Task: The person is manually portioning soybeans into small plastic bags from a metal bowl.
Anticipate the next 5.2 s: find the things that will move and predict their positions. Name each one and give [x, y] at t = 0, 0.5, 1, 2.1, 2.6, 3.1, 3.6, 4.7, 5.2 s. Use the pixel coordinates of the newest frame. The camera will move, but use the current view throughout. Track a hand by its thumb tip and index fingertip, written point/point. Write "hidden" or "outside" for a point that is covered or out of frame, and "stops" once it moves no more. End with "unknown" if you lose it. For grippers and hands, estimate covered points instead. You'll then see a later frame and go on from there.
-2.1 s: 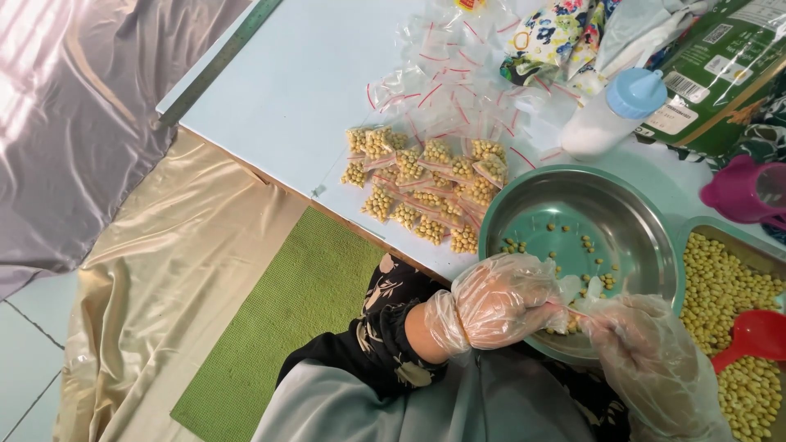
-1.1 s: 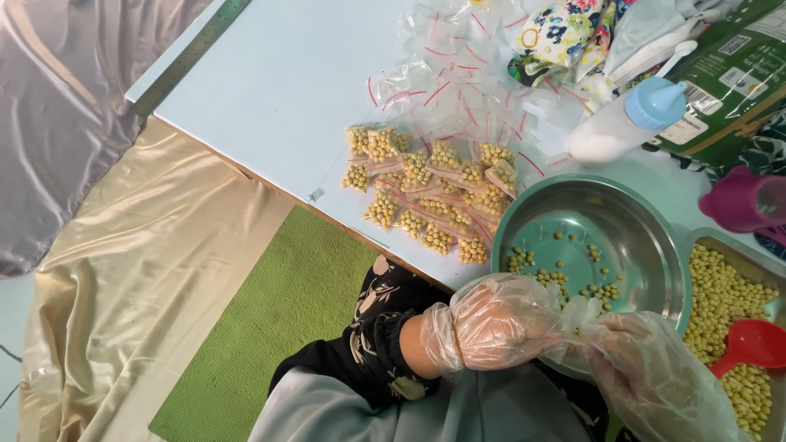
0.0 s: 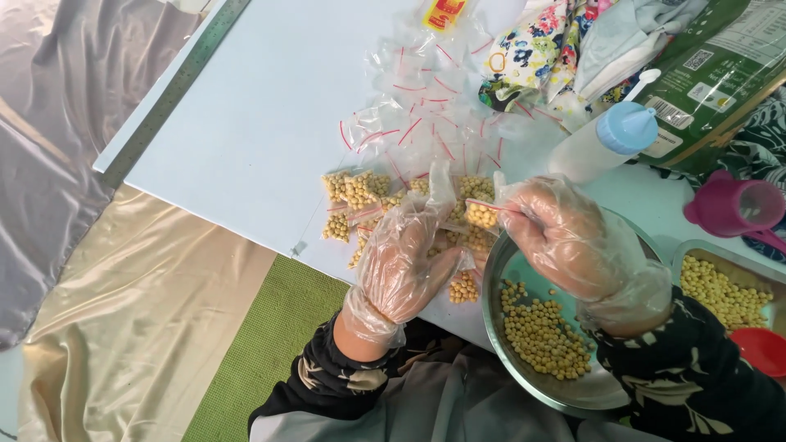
small zip bag filled with soybeans: [483, 215] [460, 209] [573, 347] [590, 347] [583, 350] [578, 355] [582, 358] [580, 379] hidden
left hand: [453, 256]/[452, 207] [457, 237]/[449, 191] [561, 364]/[578, 320] [579, 362]/[592, 328] [579, 368]/[589, 332] [570, 373]/[580, 333] [573, 379]/[586, 342] [577, 396]/[607, 359] [541, 343]/[568, 322]
right hand: [512, 219]/[510, 207] [485, 225]/[487, 225] [587, 357]/[586, 327] [605, 362]/[613, 347] [596, 360]/[605, 344] [589, 362]/[600, 355] [594, 368]/[598, 354] [588, 376]/[589, 360] [611, 384]/[614, 359]

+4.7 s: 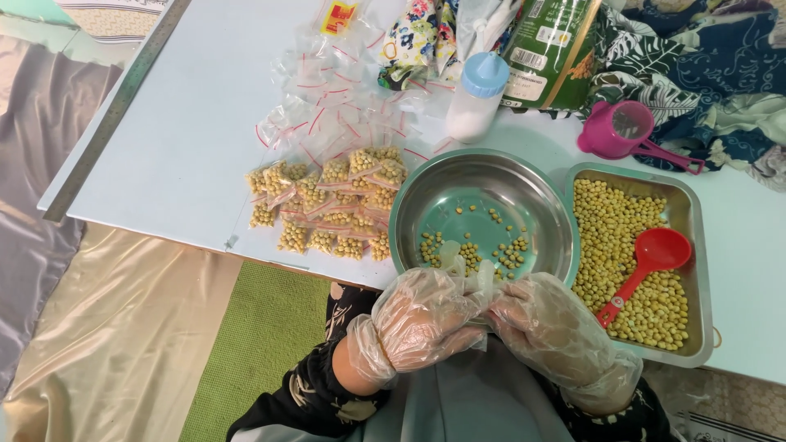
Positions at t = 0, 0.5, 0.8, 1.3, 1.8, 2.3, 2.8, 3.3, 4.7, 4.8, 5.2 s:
small clear zip bag with red seal: hidden hidden hidden hidden hidden hidden [406, 134] [501, 244] [535, 300] stops
left hand: [474, 334]/[489, 292] [424, 287]/[437, 260] [396, 248]/[397, 236] [368, 226]/[370, 206] [348, 204]/[336, 176] [364, 187]/[356, 116] [369, 187]/[363, 150] [476, 289]/[494, 239] [534, 310]/[540, 267] [536, 308]/[543, 264] [541, 304]/[545, 264]
right hand: [496, 319]/[490, 302] [514, 321]/[509, 296] [509, 291]/[497, 267] [440, 226]/[434, 234] [407, 142]/[412, 125] [414, 150]/[399, 138] [416, 152]/[410, 129] [511, 250]/[520, 255] [553, 299]/[546, 288] [562, 298]/[555, 292] [537, 306]/[537, 293]

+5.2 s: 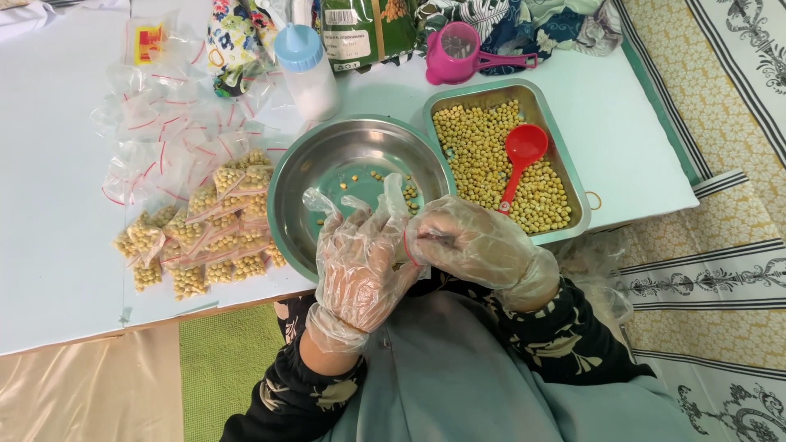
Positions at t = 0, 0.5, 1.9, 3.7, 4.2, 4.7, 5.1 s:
small clear zip bag with red seal: [411, 246] [408, 245] [391, 244] [331, 255] [326, 250] stops
left hand: [425, 248]/[406, 212] [423, 249]/[407, 222] [396, 248]/[384, 229] [356, 267]/[324, 231] [352, 262]/[319, 226] stops
right hand: [415, 251]/[414, 241] [412, 245]/[426, 246] [405, 243]/[421, 249] [413, 191]/[400, 191] [375, 219]/[364, 213] [436, 238]/[422, 224] [419, 239]/[411, 232]

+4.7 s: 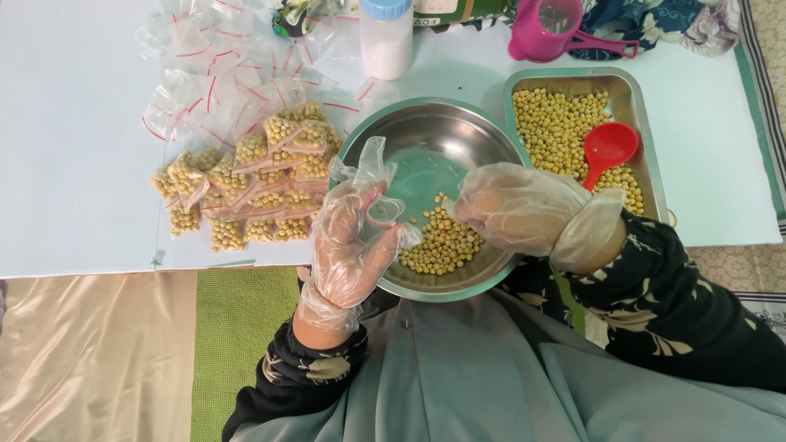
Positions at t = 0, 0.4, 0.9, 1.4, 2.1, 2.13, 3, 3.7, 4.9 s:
small clear zip bag with red seal: [384, 215] [384, 214] [413, 212] [420, 214] [444, 224] [446, 225] [429, 219] [431, 223] [417, 218]
left hand: [405, 230]/[380, 185] [404, 231]/[378, 186] [427, 237]/[411, 189] [435, 240]/[421, 183] [464, 246]/[447, 194] [465, 245]/[449, 193] [442, 245]/[431, 193] [449, 251]/[436, 194] [431, 241]/[420, 187]
right hand: [487, 216]/[474, 199] [470, 214]/[462, 206] [437, 225]/[424, 184] [430, 250]/[426, 226] [495, 219]/[491, 204] [493, 220]/[485, 207] [466, 254]/[448, 222] [460, 238]/[457, 225] [476, 217]/[487, 218]

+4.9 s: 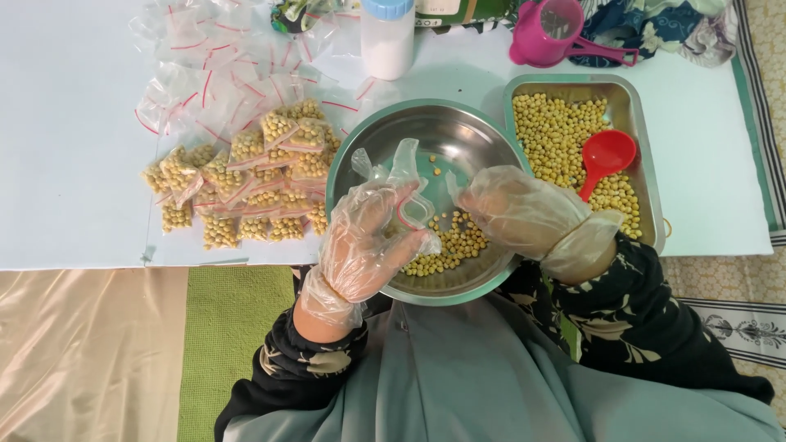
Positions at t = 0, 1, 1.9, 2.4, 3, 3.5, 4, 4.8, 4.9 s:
small clear zip bag with red seal: [415, 212] [399, 205] [423, 213] [426, 219] [431, 224] [430, 223] [430, 223] [422, 217] [421, 217]
left hand: [429, 236]/[419, 181] [415, 235]/[401, 180] [439, 239]/[427, 186] [440, 240]/[428, 202] [441, 236]/[435, 203] [443, 236]/[434, 198] [440, 234]/[427, 207] [439, 237]/[426, 191] [438, 238]/[426, 191]
right hand: [472, 212]/[483, 213] [429, 225]/[417, 215] [484, 215]/[458, 210] [470, 216]/[461, 201] [446, 246]/[457, 226] [484, 230]/[474, 219] [456, 223]/[445, 208] [462, 211]/[470, 204] [457, 208]/[470, 202]

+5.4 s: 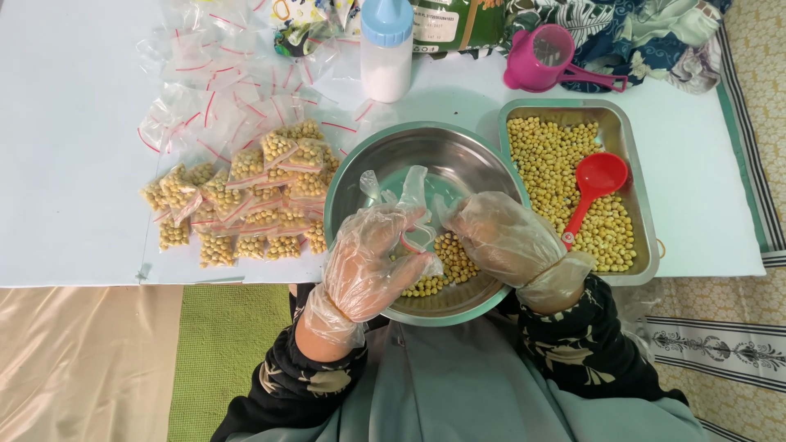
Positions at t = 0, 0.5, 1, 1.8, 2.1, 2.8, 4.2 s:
right hand: [452, 236]/[458, 225] [455, 235]/[460, 223] [443, 240]/[436, 229] [416, 283]/[421, 250] [423, 271]/[416, 242] [483, 231]/[464, 212] [421, 279]/[414, 258]

